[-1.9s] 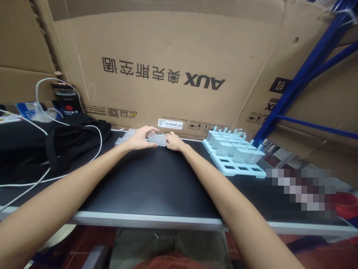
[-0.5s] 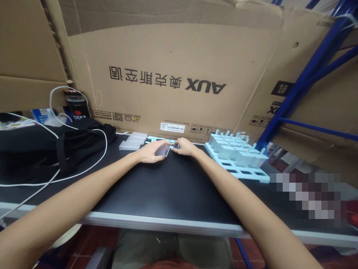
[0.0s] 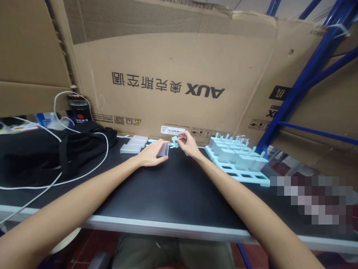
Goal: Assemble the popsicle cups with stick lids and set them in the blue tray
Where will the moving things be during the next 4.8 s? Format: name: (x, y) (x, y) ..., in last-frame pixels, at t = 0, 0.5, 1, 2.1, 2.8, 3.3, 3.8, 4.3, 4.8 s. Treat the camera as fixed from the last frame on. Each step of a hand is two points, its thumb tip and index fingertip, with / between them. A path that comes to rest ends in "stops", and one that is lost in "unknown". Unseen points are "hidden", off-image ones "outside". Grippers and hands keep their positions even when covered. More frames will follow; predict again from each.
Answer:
translucent popsicle cup: (163, 151) (161, 151) (164, 153) (172, 155) (230, 159) stops
translucent popsicle cup: (134, 146) (134, 146) (134, 146) (134, 146) (140, 142) (140, 143) (140, 143) (146, 140) (164, 146)
light blue popsicle lid: (175, 140) (166, 150) (167, 153) (174, 146) (231, 151) (231, 154) stops
light blue popsicle lid: hidden hidden hidden hidden hidden hidden hidden (169, 146) (174, 128)
light blue popsicle stick: hidden hidden (183, 149) (176, 141) hidden hidden hidden hidden hidden
left hand: (167, 157)/(171, 143) (168, 156)/(171, 145) (170, 156)/(170, 153) (173, 155)/(174, 141) (144, 146)/(143, 141) (138, 137)/(138, 137) (140, 141)/(136, 141) (146, 139)/(145, 133) (166, 148)/(165, 136)
right hand: (177, 140)/(178, 136) (168, 148)/(168, 144) (186, 154)/(186, 150) (174, 151)/(173, 145) (236, 156)/(229, 151) (238, 156)/(231, 156) (170, 148)/(171, 145) (173, 149)/(171, 147) (176, 129)/(174, 129)

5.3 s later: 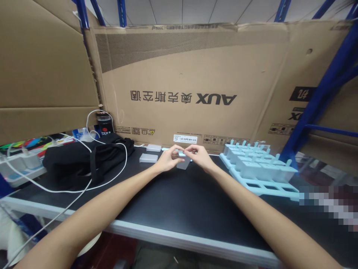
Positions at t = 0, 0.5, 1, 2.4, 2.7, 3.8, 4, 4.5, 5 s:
translucent popsicle cup: (183, 162) (185, 164) (187, 164) (286, 170) (290, 180) (295, 185) stops
translucent popsicle cup: (148, 158) (148, 158) (148, 158) (148, 158) (166, 155) (158, 153) (160, 154) (170, 157) (170, 144)
light blue popsicle lid: (182, 154) (186, 156) (188, 156) (291, 159) (295, 170) (298, 177) stops
light blue popsicle lid: hidden hidden hidden hidden hidden hidden hidden (174, 154) (183, 165)
light blue popsicle stick: (193, 157) (195, 157) (196, 158) (298, 153) (301, 165) hidden hidden (302, 170) (302, 170)
left hand: (184, 160)/(183, 151) (186, 161)/(183, 156) (186, 161)/(188, 154) (157, 155)/(156, 155) (162, 154)/(163, 152) (155, 150)/(154, 146) (162, 151)/(162, 149) (166, 160)/(168, 154) (175, 154)/(172, 142)
right hand: (184, 151)/(185, 152) (192, 150)/(187, 152) (198, 161)/(197, 161) (308, 163)/(291, 160) (306, 173)/(294, 172) (295, 166)/(298, 168) (292, 168)/(295, 169) (175, 158)/(174, 155) (191, 169)/(186, 166)

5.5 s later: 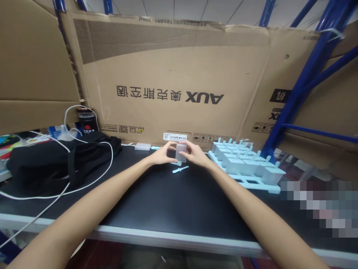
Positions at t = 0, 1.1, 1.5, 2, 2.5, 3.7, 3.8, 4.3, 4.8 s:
translucent popsicle cup: (181, 152) (170, 144) (171, 158) (178, 162) (184, 162) (257, 176) stops
translucent popsicle cup: (143, 146) (143, 146) (143, 146) (143, 146) (143, 146) (145, 138) (143, 139) (144, 143) (160, 153)
light blue popsicle lid: (177, 163) (173, 154) (171, 151) (179, 154) (185, 155) (259, 168) stops
light blue popsicle lid: (156, 148) (156, 148) (156, 148) (156, 148) (156, 148) (156, 148) (156, 148) (154, 148) (168, 157)
light blue popsicle stick: (180, 170) (179, 170) (184, 158) (185, 145) (186, 150) hidden hidden (260, 162) (260, 162)
left hand: (177, 162)/(180, 146) (165, 145)/(162, 137) (173, 157)/(171, 147) (179, 161)/(177, 152) (177, 165)/(179, 150) (146, 136)/(138, 129) (147, 137)/(141, 130) (147, 147)/(144, 138) (161, 160)/(166, 150)
right hand: (181, 152)/(178, 144) (184, 169)/(178, 162) (186, 160)/(184, 159) (182, 147)/(183, 147) (188, 158)/(183, 154) (261, 164)/(261, 162) (245, 159)/(242, 156) (157, 151)/(156, 150) (176, 150)/(172, 144)

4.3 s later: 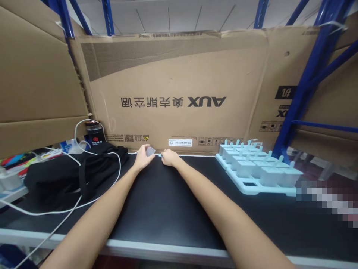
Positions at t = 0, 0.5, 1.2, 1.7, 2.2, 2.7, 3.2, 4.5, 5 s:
translucent popsicle cup: (150, 151) (167, 161) (164, 160) (170, 159) (171, 164) (170, 164) (171, 164) (257, 181) (252, 182)
light blue popsicle lid: (159, 155) (174, 163) (179, 166) (174, 157) (175, 161) (174, 162) (175, 162) (253, 168) (250, 170)
light blue popsicle stick: hidden (183, 152) hidden hidden (184, 158) (186, 161) (183, 160) (256, 163) hidden
left hand: (153, 154)/(150, 145) (168, 167)/(172, 157) (170, 166)/(170, 153) (180, 167)/(177, 149) (179, 167)/(178, 160) (177, 165)/(176, 159) (178, 166)/(178, 159) (260, 183)/(255, 172) (247, 185)/(247, 172)
right hand: (163, 158)/(162, 157) (182, 155)/(178, 150) (181, 170)/(178, 167) (175, 157)/(177, 161) (175, 158)/(175, 171) (183, 164)/(183, 162) (188, 161)/(186, 160) (263, 172)/(256, 164) (282, 160)/(280, 156)

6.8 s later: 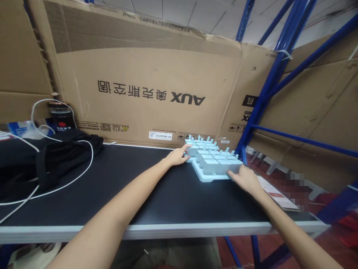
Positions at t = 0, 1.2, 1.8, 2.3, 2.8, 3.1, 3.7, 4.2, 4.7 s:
translucent popsicle cup: (234, 169) (224, 142) (172, 149) (164, 150) (171, 149) stops
light blue popsicle lid: (235, 162) (223, 135) (164, 151) (158, 152) (154, 149) stops
light blue popsicle stick: hidden (220, 128) (160, 149) (156, 148) hidden hidden hidden hidden hidden
translucent popsicle cup: (223, 169) (220, 168) (220, 168) (220, 168) (220, 168) (220, 168) (221, 168) (223, 155) (162, 151)
light blue popsicle lid: (224, 161) (220, 161) (220, 161) (220, 161) (220, 161) (220, 161) (222, 161) (228, 149) (156, 151)
light blue popsicle stick: hidden hidden hidden hidden hidden hidden (224, 156) (234, 142) (152, 149)
left hand: (188, 157)/(191, 146) (174, 150)/(173, 149) (157, 152)/(159, 152) (155, 149)/(156, 149) (154, 150)/(157, 150) (154, 149)/(155, 149) (154, 150)/(155, 150) (153, 148)/(154, 148) (149, 144)/(150, 145)
right hand: (228, 169)/(237, 172) (218, 145)/(225, 141) (162, 152)/(170, 145) (163, 154)/(167, 148) (173, 153)/(172, 148) (175, 149)/(172, 140) (213, 168)/(220, 169) (214, 157)/(218, 152) (153, 155)/(162, 146)

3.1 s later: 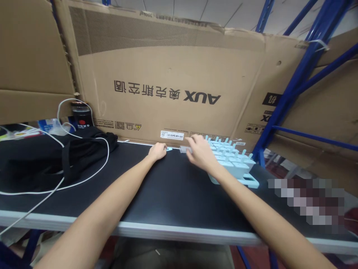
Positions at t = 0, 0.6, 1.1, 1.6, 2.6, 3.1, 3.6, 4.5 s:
translucent popsicle cup: (239, 172) (239, 172) (244, 159) (175, 151) (184, 152) (190, 154) (190, 154) hidden
light blue popsicle lid: (241, 165) (240, 165) (252, 152) (170, 150) (167, 153) stops
light blue popsicle stick: hidden (242, 159) (258, 144) (165, 148) (164, 148) hidden hidden hidden
translucent popsicle cup with blue stick lid: (226, 167) (226, 167) (226, 167) (226, 167) (226, 167) (226, 167) (225, 168) (176, 148)
left hand: (166, 148)/(167, 149) (167, 150)/(167, 149) (165, 147)/(166, 147) (161, 144)/(162, 145) (162, 148)/(164, 148) (167, 151)/(167, 151) (166, 151)/(167, 150) (157, 144)/(160, 143)
right hand: (190, 149)/(187, 140) (229, 172)/(238, 173) (234, 160)/(238, 155) (166, 155)/(174, 146) (190, 157)/(186, 151) (218, 167)/(231, 160) (216, 170)/(228, 171) (174, 153)/(179, 143)

